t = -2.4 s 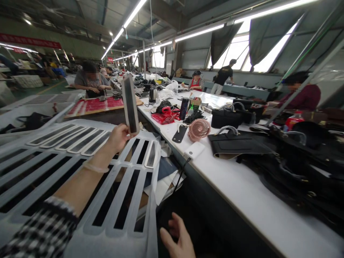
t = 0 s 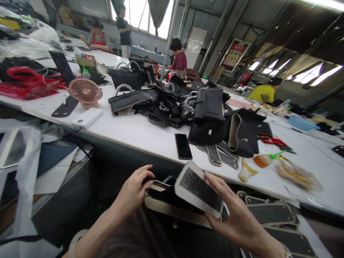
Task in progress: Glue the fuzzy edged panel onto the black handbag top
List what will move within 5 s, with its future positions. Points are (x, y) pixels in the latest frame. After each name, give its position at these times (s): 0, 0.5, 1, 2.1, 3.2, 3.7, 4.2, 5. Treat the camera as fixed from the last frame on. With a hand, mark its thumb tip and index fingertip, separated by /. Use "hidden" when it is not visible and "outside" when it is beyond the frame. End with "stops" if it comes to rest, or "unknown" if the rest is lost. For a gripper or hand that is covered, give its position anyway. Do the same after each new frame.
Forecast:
cream-edged panel with fuzzy gray center: (199, 190) (178, 203) (183, 208) (184, 204) (182, 199) (183, 196) (181, 191) (183, 196)
black handbag with cream lining: (176, 206) (170, 220) (167, 223) (166, 219) hidden hidden (161, 214) (158, 213)
right hand: (213, 208)/(208, 176) (208, 220)/(182, 188) (206, 224)/(181, 199) (183, 212)/(171, 203) (170, 204)/(155, 197) (165, 207)/(154, 203) (158, 204)/(152, 201) (163, 195)/(155, 185)

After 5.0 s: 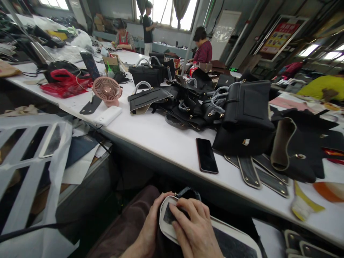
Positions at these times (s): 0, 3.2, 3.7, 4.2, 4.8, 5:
cream-edged panel with fuzzy gray center: (209, 234) (206, 233) (200, 234) (196, 231) (194, 228) (193, 229)
black handbag with cream lining: (173, 247) (205, 213) (199, 209) (192, 206) stops
left hand: (162, 196)/(171, 195) outside outside outside outside outside

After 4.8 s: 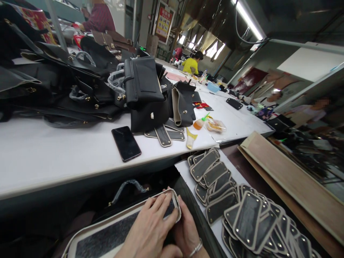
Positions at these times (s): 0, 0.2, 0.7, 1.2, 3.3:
cream-edged panel with fuzzy gray center: (123, 230) (124, 229) (129, 224) (137, 220) (136, 232)
black handbag with cream lining: (118, 209) (120, 209) (123, 206) (127, 205) outside
left hand: (182, 256)/(182, 208) outside/(182, 209) outside/(180, 212) (163, 224)/(177, 210) outside/(86, 230)
right hand: (181, 198)/(169, 192) (180, 199)/(169, 192) (177, 200)/(169, 191) (175, 197)/(168, 189) outside

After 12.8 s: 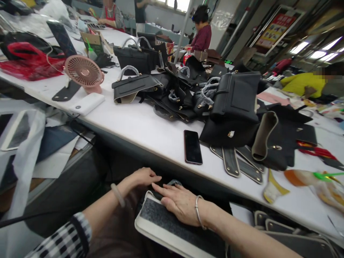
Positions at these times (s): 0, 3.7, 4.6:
cream-edged panel with fuzzy gray center: (180, 229) (174, 221) (180, 225)
black handbag with cream lining: (169, 250) (178, 203) (176, 254)
left hand: (164, 180)/(156, 187) (214, 251)/(212, 255) (178, 240)/(178, 250)
right hand: (162, 199)/(153, 185) (223, 256)/(208, 248) outside

